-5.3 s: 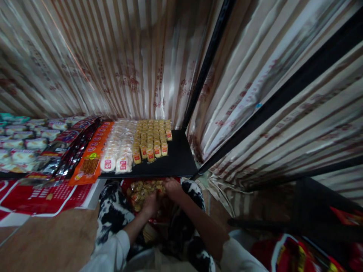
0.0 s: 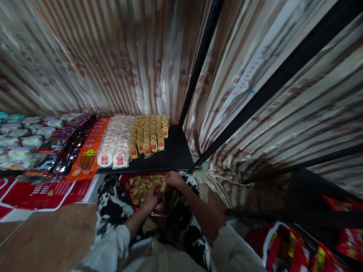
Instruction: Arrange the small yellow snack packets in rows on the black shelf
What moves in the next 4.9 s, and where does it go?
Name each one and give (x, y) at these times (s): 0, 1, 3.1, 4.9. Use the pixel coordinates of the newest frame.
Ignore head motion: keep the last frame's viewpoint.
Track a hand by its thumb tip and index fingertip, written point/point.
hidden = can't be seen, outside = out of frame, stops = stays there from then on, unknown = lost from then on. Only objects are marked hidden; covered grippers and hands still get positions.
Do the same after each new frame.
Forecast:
small yellow snack packet: (164, 184) (173, 153) (166, 132) (166, 134)
right hand: (167, 179)/(165, 180) (175, 155)/(178, 148) (169, 137)/(170, 132) (165, 180)/(161, 175)

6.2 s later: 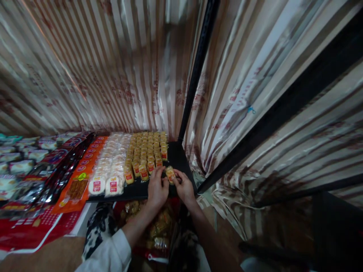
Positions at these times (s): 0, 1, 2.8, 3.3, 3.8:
small yellow snack packet: (170, 175) (166, 161) (166, 157) stops
left hand: (166, 178)/(166, 168) (167, 172)/(167, 166) (147, 225)/(147, 224) unknown
right hand: (173, 176)/(172, 171) (168, 159)/(168, 153) (154, 232)/(150, 228) (156, 227)/(149, 223) (158, 215)/(155, 211)

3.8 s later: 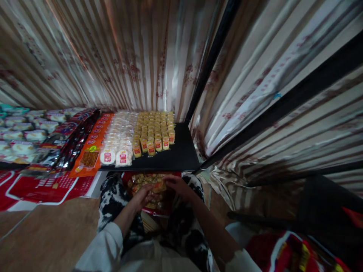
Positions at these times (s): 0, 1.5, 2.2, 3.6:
small yellow snack packet: (159, 187) (175, 142) (173, 142) (173, 140)
left hand: (155, 185)/(155, 185) (173, 155)/(171, 148) (172, 156)/(169, 148) (175, 148)/(176, 145)
right hand: (165, 183)/(162, 181) (179, 143)/(178, 137) (173, 144)/(174, 138) unknown

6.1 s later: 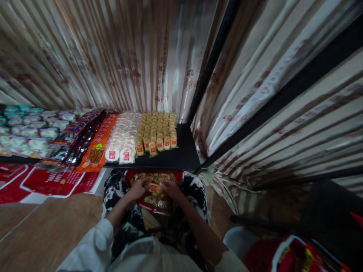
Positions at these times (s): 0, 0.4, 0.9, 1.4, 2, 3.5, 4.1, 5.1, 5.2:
small yellow snack packet: (155, 188) (164, 177) (174, 161) (175, 144) stops
small yellow snack packet: hidden hidden hidden hidden hidden hidden (154, 185) (163, 163) (165, 157)
left hand: (150, 186)/(152, 184) (161, 176)/(159, 175) (170, 165)/(168, 163) (173, 156)/(175, 150) (172, 157)/(175, 149) unknown

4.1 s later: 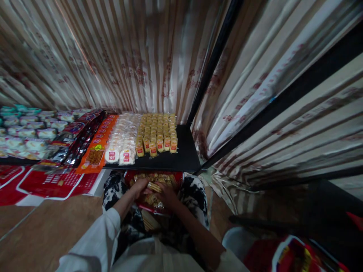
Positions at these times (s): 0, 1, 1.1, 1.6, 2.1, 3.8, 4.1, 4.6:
small yellow snack packet: (154, 187) (164, 164) (165, 158) (161, 144) (162, 143) (160, 145) stops
left hand: (152, 178)/(153, 184) (162, 160)/(162, 157) (163, 155)/(163, 150) (167, 145)/(166, 142) (167, 148)/(165, 139) (144, 195)/(143, 196) (145, 193)/(145, 187) (150, 193)/(152, 185)
right hand: (157, 195)/(154, 184) (167, 169)/(167, 161) (168, 164)/(169, 155) (177, 153)/(176, 146) (176, 154)/(175, 148) (142, 195)/(145, 197) (150, 190)/(151, 188) (163, 192)/(157, 182)

